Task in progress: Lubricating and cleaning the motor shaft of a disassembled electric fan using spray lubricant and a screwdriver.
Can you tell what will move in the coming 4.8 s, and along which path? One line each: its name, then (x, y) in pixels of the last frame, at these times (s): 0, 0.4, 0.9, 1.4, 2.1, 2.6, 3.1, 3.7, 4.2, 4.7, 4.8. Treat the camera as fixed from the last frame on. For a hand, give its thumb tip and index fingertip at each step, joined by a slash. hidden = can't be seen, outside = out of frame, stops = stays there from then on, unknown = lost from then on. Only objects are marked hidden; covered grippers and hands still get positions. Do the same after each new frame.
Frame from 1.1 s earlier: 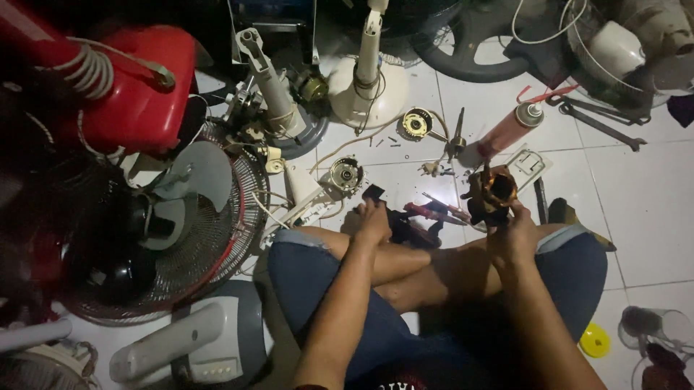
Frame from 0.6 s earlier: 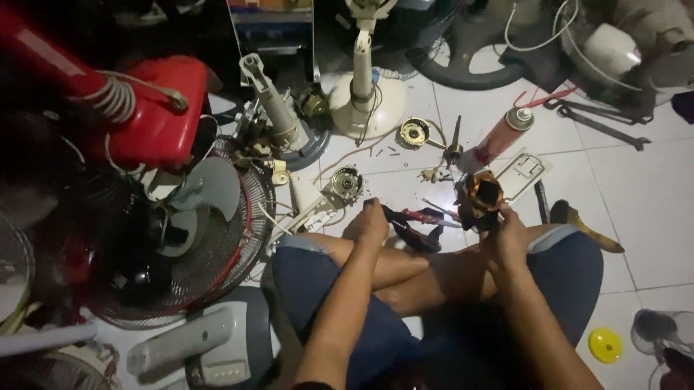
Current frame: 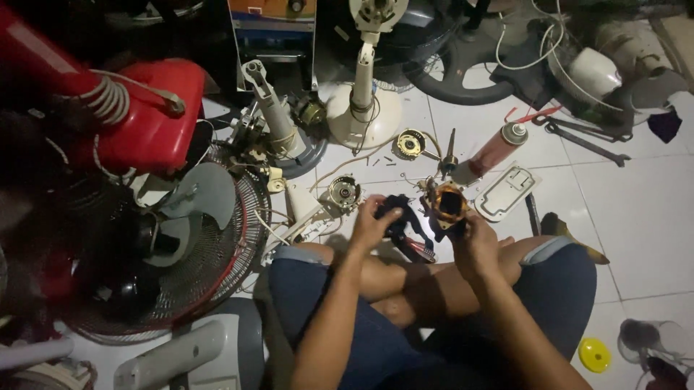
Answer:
copper-wound motor stator: (448, 204) (430, 206) (423, 206) (411, 204) (413, 208) (407, 202) (423, 213) (415, 245) (402, 259) (409, 270) (402, 272)
black cloth rag: (395, 212) (401, 214) (394, 213) (385, 206) (387, 207) (383, 209) (400, 230) (392, 245) (369, 243) (377, 250) (367, 253)
black cloth rag: (441, 227) (437, 231) (433, 232) (438, 222) (442, 211) (428, 224) (466, 246) (468, 261) (476, 250) (460, 266) (518, 264)
left hand: (400, 214)/(388, 204) (406, 209)/(408, 204) (402, 213)/(406, 211) (393, 214)/(403, 207) (399, 215)/(405, 214) (400, 218)/(398, 213) (432, 238)/(402, 220) (398, 263)/(408, 247) (379, 272)/(391, 251) (378, 272)/(389, 261) (372, 272)/(388, 258)
right hand: (439, 232)/(456, 220) (432, 228)/(443, 213) (442, 212)/(439, 204) (449, 219)/(449, 209) (438, 215)/(453, 206) (426, 234)/(441, 230) (461, 244)/(489, 247) (484, 264)/(475, 243) (500, 267)/(490, 245) (477, 285)/(456, 270) (538, 283)/(523, 252)

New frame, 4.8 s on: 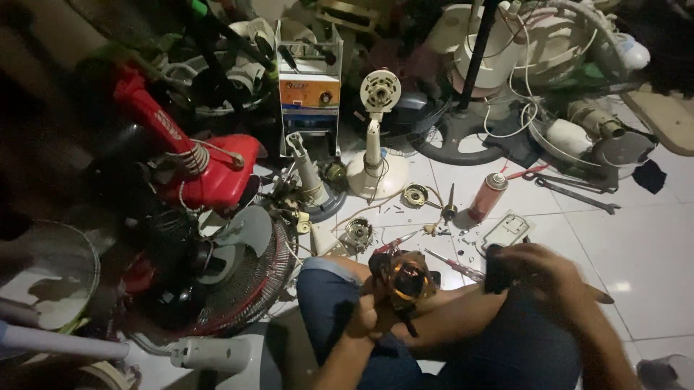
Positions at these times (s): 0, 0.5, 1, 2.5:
copper-wound motor stator: (408, 280) (379, 273) (355, 273) (409, 272)
black cloth rag: (380, 265) (352, 259) (330, 261) (381, 284)
black cloth rag: (497, 269) (605, 266) (606, 253) (464, 291)
left hand: (384, 280)/(396, 269) (368, 277)/(374, 262) (335, 272)/(348, 259) (385, 277)/(392, 282)
right hand: (515, 284)/(498, 258) (627, 278)/(630, 258) (617, 265)/(616, 251) (470, 288)/(476, 278)

